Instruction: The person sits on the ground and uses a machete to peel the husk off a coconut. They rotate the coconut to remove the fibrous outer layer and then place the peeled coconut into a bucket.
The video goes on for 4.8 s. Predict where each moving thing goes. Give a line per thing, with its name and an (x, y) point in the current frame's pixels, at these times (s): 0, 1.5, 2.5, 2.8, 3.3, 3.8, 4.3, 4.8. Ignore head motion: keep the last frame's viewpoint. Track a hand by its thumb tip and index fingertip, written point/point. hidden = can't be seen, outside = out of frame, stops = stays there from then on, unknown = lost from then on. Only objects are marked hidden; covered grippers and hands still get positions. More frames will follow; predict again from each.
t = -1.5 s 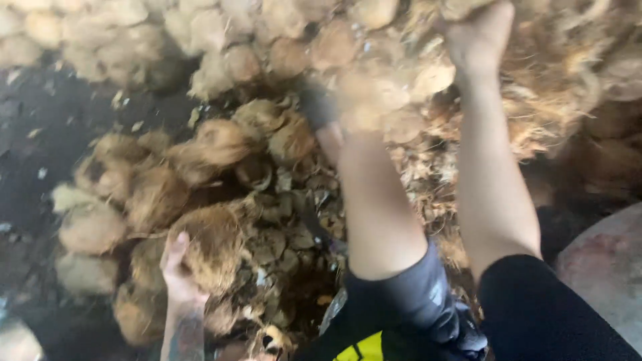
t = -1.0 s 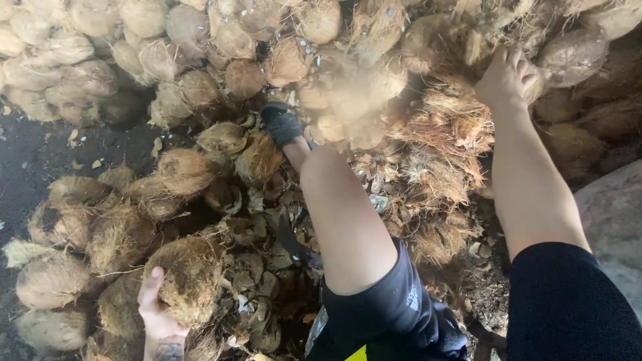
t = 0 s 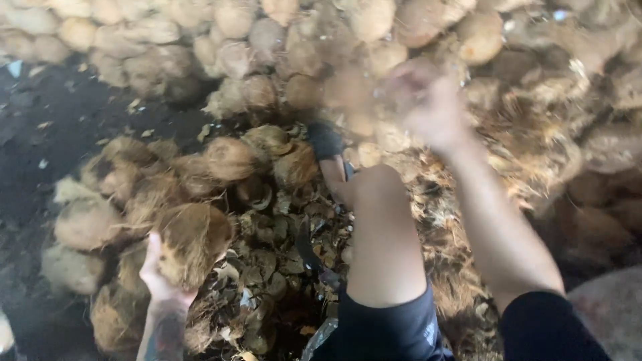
brown coconut: (191, 244) (194, 249) (190, 244) (192, 241) (190, 232) (210, 237) (194, 233) (210, 238)
tuft of coconut husk fibre: hidden (195, 226) (175, 197) (181, 195) (186, 160) (197, 166) (298, 69) hidden
left hand: (155, 231)/(179, 228) (171, 217)/(205, 212) (195, 231)/(171, 217) (194, 232)/(166, 218) (199, 239)/(157, 204) (219, 249)/(189, 210) (176, 246)/(190, 206) (192, 243)/(187, 237)
right hand: (405, 103)/(391, 80) (175, 170)/(205, 209) (186, 218)/(195, 210) (186, 210)/(195, 201) (194, 152)/(202, 158) (188, 172)/(196, 182) (294, 64)/(292, 61) (544, 72)/(560, 54)

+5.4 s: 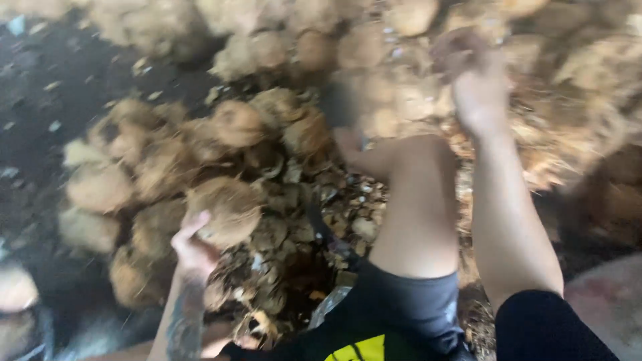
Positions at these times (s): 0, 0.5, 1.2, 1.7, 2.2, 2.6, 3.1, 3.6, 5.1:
brown coconut: (224, 212) (218, 216) (179, 219) (149, 225) (170, 239) (231, 267) (219, 262) (225, 266) (229, 258)
curved machete: (323, 229) (323, 229) (323, 229) (316, 231) (261, 215) (244, 286) (257, 276) (273, 271) (256, 272)
left hand: (205, 218)/(218, 189) (183, 207)/(201, 190) (117, 221)/(153, 191) (70, 243)/(113, 199) (99, 248)/(136, 200) (194, 265)/(223, 245) (185, 266)/(214, 243) (191, 265)/(214, 240) (205, 258)/(215, 243)
right hand: (438, 68)/(435, 55) (212, 226)/(213, 180) (292, 224)/(303, 209) (311, 228)/(321, 207) (272, 212)/(262, 201) (278, 311)/(259, 273) (279, 297)/(268, 266) (284, 285)/(278, 287) (284, 295)/(282, 303)

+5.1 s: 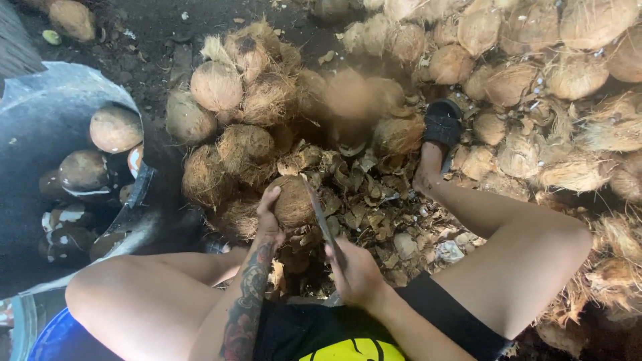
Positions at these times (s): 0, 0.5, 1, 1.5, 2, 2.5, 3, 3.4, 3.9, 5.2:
brown coconut: (293, 202) (295, 198) (296, 196) (297, 201) (294, 198) (302, 196) (292, 200) (298, 210) (295, 204) (304, 193)
curved machete: (324, 226) (382, 270) (369, 247) (333, 225) (389, 265) (333, 222) (385, 244) (418, 264) (368, 209) (446, 260)
left hand: (278, 190)/(285, 183) (273, 183)/(286, 177) (273, 182)/(289, 180) (279, 188)/(290, 178) (273, 184)/(288, 178) (290, 188)/(287, 173) (263, 184)/(290, 177) (282, 189)/(295, 185) (277, 184)/(291, 177) (292, 180)/(298, 166)
right hand: (333, 259)/(327, 264) (352, 274)/(340, 275) (354, 277)/(340, 276) (333, 253)/(325, 262) (354, 263)/(346, 279) (331, 250)/(329, 259) (361, 269)/(349, 271) (365, 268)/(359, 280) (356, 247)/(351, 261) (386, 301)/(367, 295)

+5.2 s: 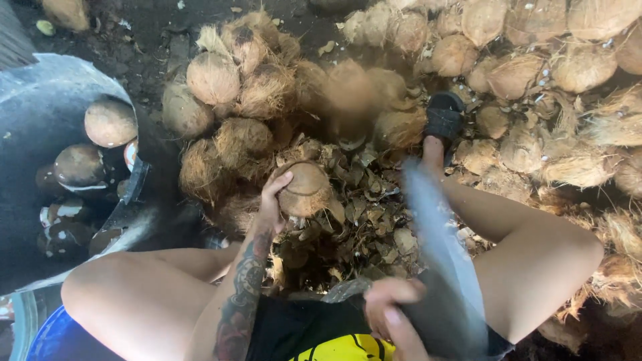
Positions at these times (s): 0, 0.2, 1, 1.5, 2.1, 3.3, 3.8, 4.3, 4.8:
brown coconut: (303, 189) (301, 190) (305, 198) (301, 197) (302, 198) (300, 189) (293, 201) stops
curved machete: (446, 261) (338, 203) (342, 221) (417, 207) (332, 217) (353, 213) (458, 252) (360, 195) (349, 204)
left hand: (291, 176)/(297, 160) (287, 172)/(295, 167) (295, 188)/(304, 169) (279, 186)/(300, 171) (288, 182)/(298, 170) (273, 177)/(298, 172) (274, 183)/(294, 185) (264, 176)/(288, 174) (258, 177)/(295, 169)
right hand: (384, 301)/(365, 295) (350, 254)/(353, 246) (345, 246)/(349, 259) (375, 251)/(367, 261) (333, 245)/(334, 257) (338, 241)/(338, 243) (387, 281)/(370, 275) (358, 228)/(348, 235) (352, 230)/(352, 247)

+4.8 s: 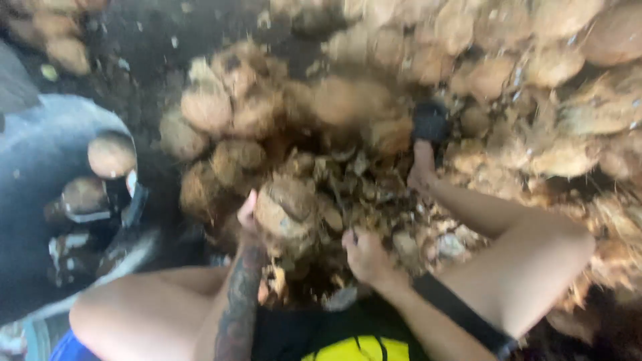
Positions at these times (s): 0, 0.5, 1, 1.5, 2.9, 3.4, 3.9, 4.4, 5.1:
brown coconut: (286, 208) (284, 198) (276, 189) (290, 206) (301, 197) (291, 197) (294, 194) (289, 202) (295, 201)
curved machete: (341, 209) (412, 238) (336, 203) (342, 228) (336, 212) (377, 190) (341, 203) (350, 223) (329, 217)
left hand: (252, 189)/(288, 179) (248, 191)/(282, 176) (249, 180)/(266, 165) (272, 181)/(287, 172) (280, 187)/(291, 176) (273, 187)/(291, 178) (267, 179)/(288, 178) (267, 180)/(290, 176) (275, 183)/(291, 176)
right hand: (346, 233)/(347, 250) (377, 275)/(369, 291) (340, 241)/(336, 247) (339, 248)/(339, 256) (340, 249)/(338, 258) (351, 233)/(345, 240) (344, 237)/(340, 249) (350, 235)/(350, 248) (329, 250)/(328, 257)

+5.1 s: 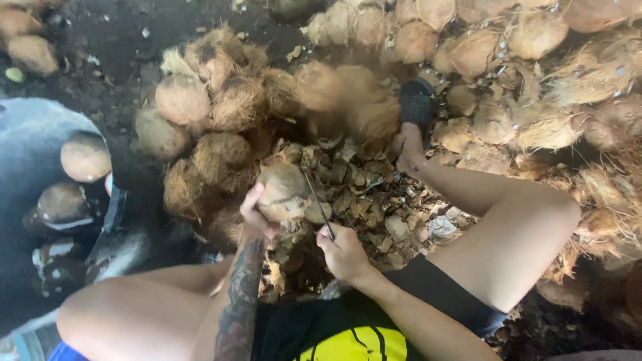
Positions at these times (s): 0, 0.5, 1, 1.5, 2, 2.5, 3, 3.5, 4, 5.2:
brown coconut: (283, 192) (278, 191) (283, 197) (276, 193) (284, 194) (286, 193) (292, 202) (276, 183) (285, 194) (278, 199)
curved machete: (319, 206) (342, 211) (332, 208) (330, 216) (334, 226) (390, 236) (350, 193) (336, 183) (319, 210) (310, 224)
left hand: (260, 175)/(278, 167) (261, 178)/(272, 165) (255, 180)/(279, 173) (244, 179)/(265, 170) (267, 178)/(277, 173) (263, 178)/(283, 174) (272, 181)/(289, 178) (246, 171)/(267, 163) (264, 182)/(275, 175) (264, 177)/(271, 177)
right hand: (321, 239)/(321, 246) (343, 247)/(330, 256) (337, 227)/(334, 240) (330, 239)/(329, 252) (327, 242)/(322, 243) (334, 225)/(326, 232) (345, 232)/(337, 243) (338, 218)/(335, 232) (324, 242)/(324, 238) (322, 240)/(319, 230)

